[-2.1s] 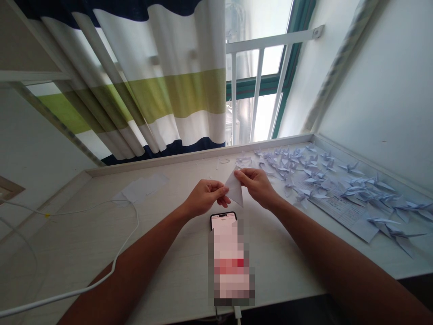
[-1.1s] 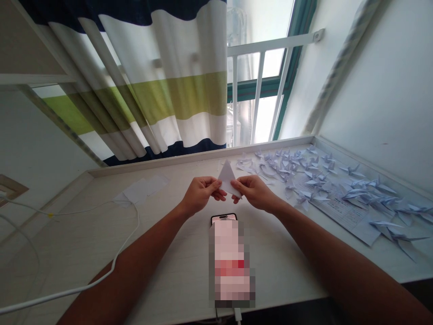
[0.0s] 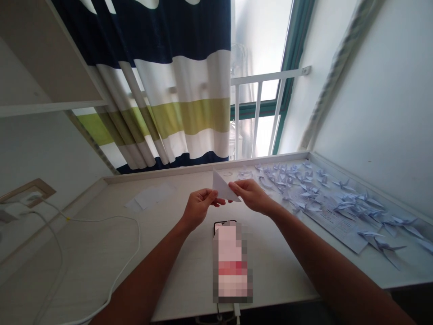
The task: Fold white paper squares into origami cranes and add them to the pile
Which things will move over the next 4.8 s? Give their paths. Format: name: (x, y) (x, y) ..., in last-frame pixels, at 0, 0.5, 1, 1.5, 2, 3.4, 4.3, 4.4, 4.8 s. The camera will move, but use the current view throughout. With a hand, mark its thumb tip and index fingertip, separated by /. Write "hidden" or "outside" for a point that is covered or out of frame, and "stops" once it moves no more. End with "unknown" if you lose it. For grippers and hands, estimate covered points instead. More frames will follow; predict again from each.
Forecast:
folded white origami paper: (223, 188) (221, 191) (219, 192) (222, 193) (223, 191) (223, 200) (220, 194) (219, 193) (221, 199)
left hand: (218, 190)/(221, 195) (219, 194)/(220, 200) (220, 196)/(217, 203) (216, 194)/(213, 199) (213, 192)/(213, 191) (216, 193)/(217, 191) (213, 190)/(212, 188) (213, 190)/(212, 188) (218, 194)/(219, 192)
right hand: (228, 182)/(228, 200) (227, 195)/(234, 208) (223, 207)/(223, 182) (229, 193)/(230, 193) (233, 188)/(231, 188) (227, 193)/(226, 196) (227, 190)/(228, 179) (226, 192)/(224, 184) (226, 194)/(224, 191)

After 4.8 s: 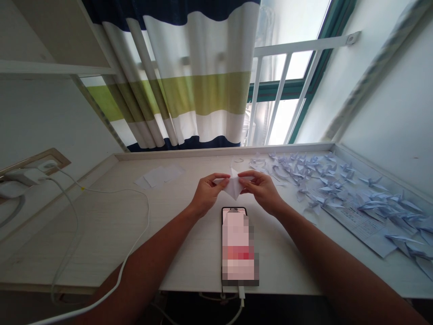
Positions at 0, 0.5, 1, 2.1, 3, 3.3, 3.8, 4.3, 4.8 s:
left hand: (231, 179)/(231, 177) (232, 180)/(231, 176) (232, 183)/(232, 181) (236, 188)/(234, 184) (233, 181)/(228, 180) (230, 179)/(227, 177) (229, 181)/(228, 182) (235, 192)/(232, 188) (233, 191)/(231, 187)
right hand: (239, 180)/(236, 176) (236, 182)/(234, 179) (236, 183)/(235, 184) (235, 181)/(235, 186) (234, 180)/(236, 188) (238, 182)/(229, 177) (230, 188)/(226, 180) (233, 185)/(231, 182) (232, 185)/(236, 185)

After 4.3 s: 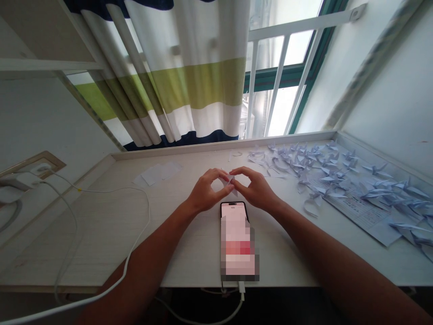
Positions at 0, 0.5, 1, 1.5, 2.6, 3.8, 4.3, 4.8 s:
folded white origami paper: (231, 184) (233, 183) (231, 183) (230, 182) (230, 184) (228, 178) (228, 175) (226, 174)
left hand: (232, 186)/(230, 183) (231, 185)/(228, 181) (228, 180)/(228, 182) (228, 181)/(228, 182) (231, 179)/(231, 179) (229, 177)/(227, 179) (229, 178)/(229, 172) (230, 181)/(227, 168)

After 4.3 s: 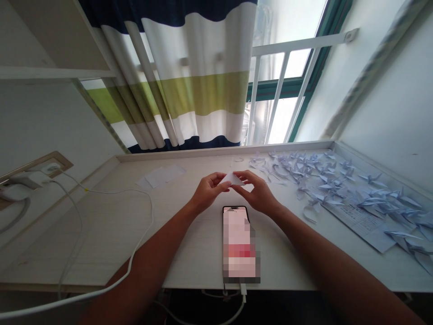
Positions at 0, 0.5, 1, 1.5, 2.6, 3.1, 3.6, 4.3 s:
folded white origami paper: (231, 180) (229, 179) (231, 179) (229, 179) (232, 179) (232, 186) (233, 188) (236, 189)
left hand: (232, 183)/(232, 177) (233, 185)/(230, 173) (230, 185)/(231, 175) (225, 175)/(222, 172) (231, 179)/(230, 175) (234, 182)/(229, 184) (235, 184)/(234, 187) (240, 191)/(237, 195)
right hand: (233, 186)/(232, 175) (232, 185)/(232, 177) (237, 177)/(233, 181) (239, 176)/(237, 172) (234, 180)/(234, 179) (232, 182)/(230, 185) (233, 182)/(232, 184) (235, 178)/(237, 185)

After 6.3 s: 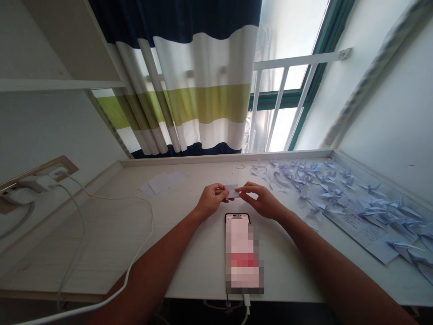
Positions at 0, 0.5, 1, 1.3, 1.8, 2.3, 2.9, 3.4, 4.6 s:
folded white origami paper: (231, 190) (234, 189) (234, 190) (236, 191) (234, 190) (236, 190) (236, 191) (236, 191) (237, 199)
left hand: (234, 189)/(228, 191) (235, 189)/(232, 188) (235, 192)/(232, 192) (238, 193)/(233, 194) (236, 192)/(234, 192) (239, 194)/(235, 193) (241, 196)/(233, 195) (241, 194)/(237, 196) (236, 200)/(238, 201)
right hand: (240, 194)/(233, 192) (243, 189)/(236, 190) (240, 193)/(236, 194) (241, 189)/(239, 193) (239, 191)/(239, 193) (239, 189)/(239, 191) (238, 191)/(241, 189) (239, 190)/(242, 185) (238, 194)/(236, 196)

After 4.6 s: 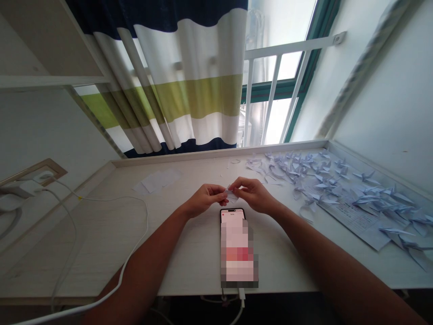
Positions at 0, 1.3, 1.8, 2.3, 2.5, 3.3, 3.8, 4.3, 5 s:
folded white origami paper: (231, 194) (234, 192) (235, 191) (234, 193) (234, 192) (236, 188) (227, 185) (227, 180) (230, 183)
left hand: (229, 195)/(232, 196) (231, 190)/(236, 191) (235, 194)/(236, 192) (239, 195)/(233, 199) (240, 193)/(234, 198) (239, 188)/(240, 191) (233, 188)/(233, 183) (227, 182)/(227, 178) (235, 187)/(235, 186)
right hand: (231, 189)/(229, 191) (232, 186)/(232, 190) (234, 181)/(232, 192) (232, 187)/(234, 195) (233, 183)/(234, 192) (235, 179)/(232, 186) (234, 184)/(231, 185) (234, 187)/(228, 186) (232, 183)/(235, 185)

